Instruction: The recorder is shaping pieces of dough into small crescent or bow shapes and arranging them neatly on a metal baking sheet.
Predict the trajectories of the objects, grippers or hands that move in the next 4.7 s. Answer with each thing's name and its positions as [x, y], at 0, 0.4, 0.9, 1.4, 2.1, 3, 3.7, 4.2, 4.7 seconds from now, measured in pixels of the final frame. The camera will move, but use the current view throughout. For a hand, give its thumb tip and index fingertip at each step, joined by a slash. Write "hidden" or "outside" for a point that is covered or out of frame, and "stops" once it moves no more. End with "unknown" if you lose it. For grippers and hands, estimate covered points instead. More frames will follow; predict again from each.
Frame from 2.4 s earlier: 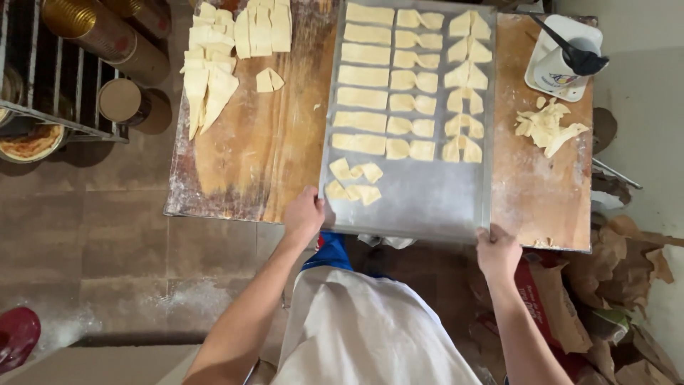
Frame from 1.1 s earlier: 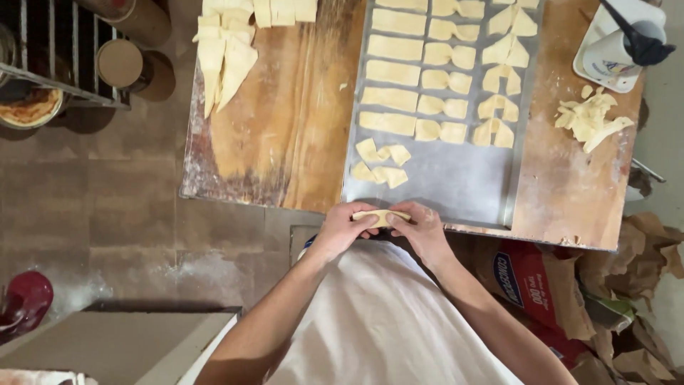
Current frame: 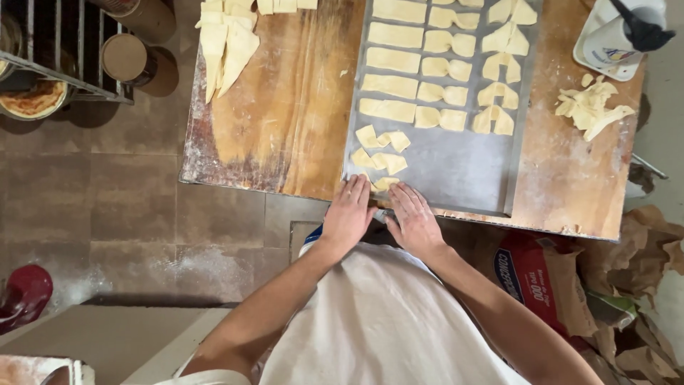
dough strip: hidden hidden hidden outside [436, 147] [437, 132] [441, 138] stops
dough strip: hidden hidden hidden hidden hidden hidden hidden [403, 134] [428, 170]
left hand: [374, 209]/[367, 182] [353, 188]/[344, 155] [259, 7]/outside outside [408, 148]/[406, 142] [431, 172]/[424, 134] outside [389, 132]/[394, 128] [421, 174]/[420, 167]
right hand: [387, 220]/[391, 191] [394, 214]/[395, 189] [431, 190]/[439, 167] [484, 179]/[499, 156] [455, 150]/[458, 145] [449, 179]/[445, 149] [524, 245]/[548, 223] [465, 169]/[449, 159] [451, 175]/[448, 166]

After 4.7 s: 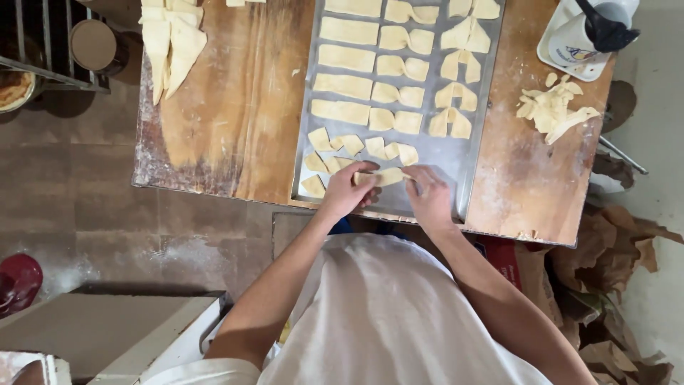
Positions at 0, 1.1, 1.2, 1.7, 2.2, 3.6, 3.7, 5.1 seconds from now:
dough strip: [383, 176] [383, 159] stops
dough strip: hidden hidden hidden [243, 0] [391, 214] [380, 190] [371, 184] [371, 184]
left hand: [377, 179]/[379, 170] [317, 106]/[296, 71] [273, 44]/[250, 13] outside [383, 208]/[389, 202] [361, 209]/[364, 179] [287, 154]/[275, 122] [414, 167]/[416, 162]
right hand: [409, 180]/[405, 171] [428, 209]/[432, 181] [441, 207]/[451, 179] [450, 212]/[478, 187] [416, 214]/[406, 201] [397, 224]/[398, 201] [413, 217]/[418, 195] [448, 176]/[440, 165]

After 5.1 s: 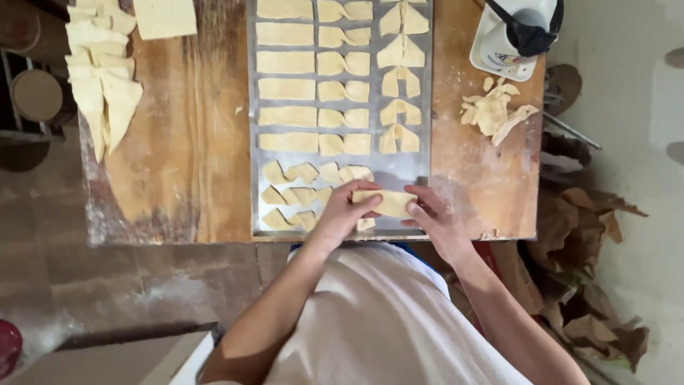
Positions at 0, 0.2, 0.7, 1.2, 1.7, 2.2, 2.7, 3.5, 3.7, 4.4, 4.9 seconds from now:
dough strip: [385, 202] [396, 194] [391, 172] stops
dough strip: hidden hidden hidden hidden hidden hidden [149, 59] [391, 226] [395, 210] [392, 193] [391, 195]
dough strip: hidden hidden hidden hidden hidden hidden [136, 63] [211, 161] stops
left hand: [378, 197]/[381, 190] [385, 192]/[385, 188] [388, 182]/[384, 172] [397, 202]/[388, 168] [221, 138]/[187, 109] outside [133, 49]/[119, 24] [382, 227]/[383, 214] [372, 212]/[372, 203] [392, 194]/[387, 194] [394, 229]/[381, 195]
right hand: [414, 203]/[405, 189] [412, 193]/[413, 182] [414, 182]/[406, 171] [416, 204]/[409, 177] [428, 198]/[424, 168] [458, 217]/[484, 194] [457, 212]/[472, 189] [405, 229]/[405, 215] [418, 210]/[422, 203] [412, 211]/[404, 200] [405, 231]/[403, 204]

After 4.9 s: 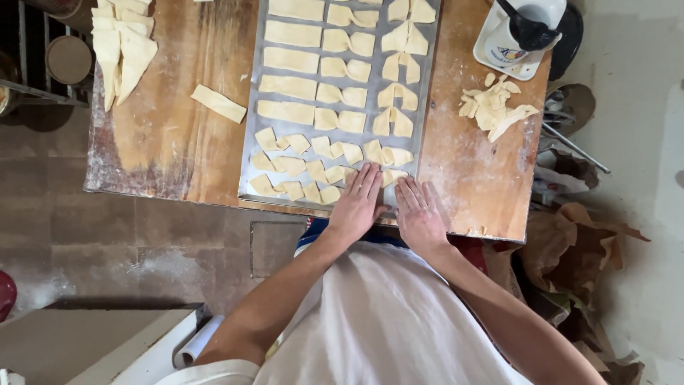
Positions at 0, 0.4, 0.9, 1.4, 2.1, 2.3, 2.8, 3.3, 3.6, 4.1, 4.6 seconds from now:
metal baking sheet with pastries: [341, 88] [341, 88] [341, 88] [341, 88] [341, 88] [341, 88] [341, 88] [351, 89] [343, 96] [333, 107] [221, 163]
dough strip: [218, 104] [218, 104] [203, 93] [388, 209] [388, 208] [388, 207] [393, 207] [359, 199] stops
left hand: [387, 208]/[378, 172] [270, 131]/[248, 114] [214, 97]/[207, 89] [371, 204]/[374, 198] [377, 198]/[369, 198] [381, 198]/[366, 194] [382, 231]/[375, 193] [256, 180]/[249, 183] [254, 178]/[246, 183] [217, 187]/[229, 200] [232, 315]/[248, 308]
right hand: [397, 213]/[399, 186] [413, 208]/[413, 180] [448, 193]/[460, 171] [406, 209]/[407, 200] [407, 216]/[399, 204] [405, 218]/[400, 204] [402, 236]/[402, 211] [411, 210]/[414, 196] [409, 205]/[415, 207] [435, 189]/[430, 185] unknown

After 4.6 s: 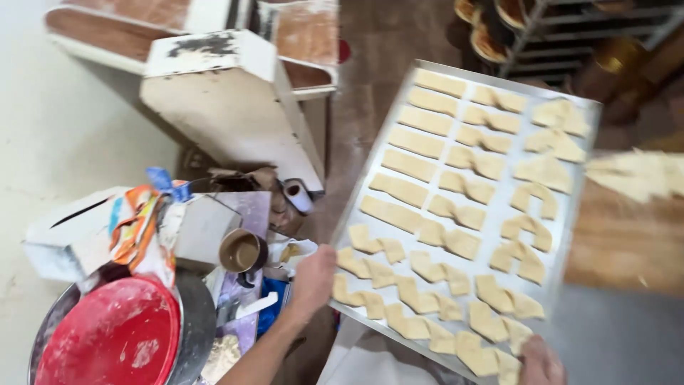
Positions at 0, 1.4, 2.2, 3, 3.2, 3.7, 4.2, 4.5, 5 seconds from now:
dough triangle: hidden hidden [463, 133] [431, 204] [428, 198] [426, 192] [470, 196] [488, 196] [440, 205]
left hand: [333, 250]/[332, 258] [273, 113]/[272, 94] [476, 136]/[485, 130] [452, 193]/[459, 189] [435, 188]/[438, 190] [394, 198]/[400, 194] [442, 209]/[466, 205] [494, 213]/[521, 193] [406, 208]/[423, 207]

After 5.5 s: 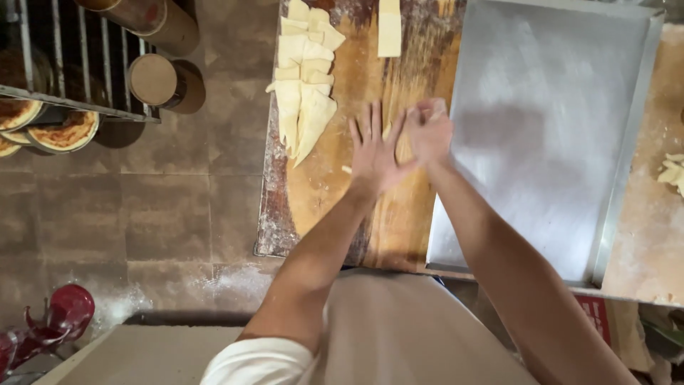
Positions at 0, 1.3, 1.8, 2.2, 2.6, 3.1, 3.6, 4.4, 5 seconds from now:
dough triangle: [379, 166] [377, 159] [380, 171] [387, 160] [447, 165] [534, 16] [514, 9] [515, 8] [506, 8]
left hand: [421, 160]/[403, 110] [386, 171]/[383, 155] [400, 189]/[401, 158] [404, 170]/[400, 135] [419, 176]/[424, 163] [492, 34]/[500, 24] [474, 28]/[475, 22] [486, 59]/[471, 36] [296, 103]/[289, 78]
right hand: [403, 114]/[415, 105] [381, 141]/[399, 135] [399, 127]/[405, 124] unknown

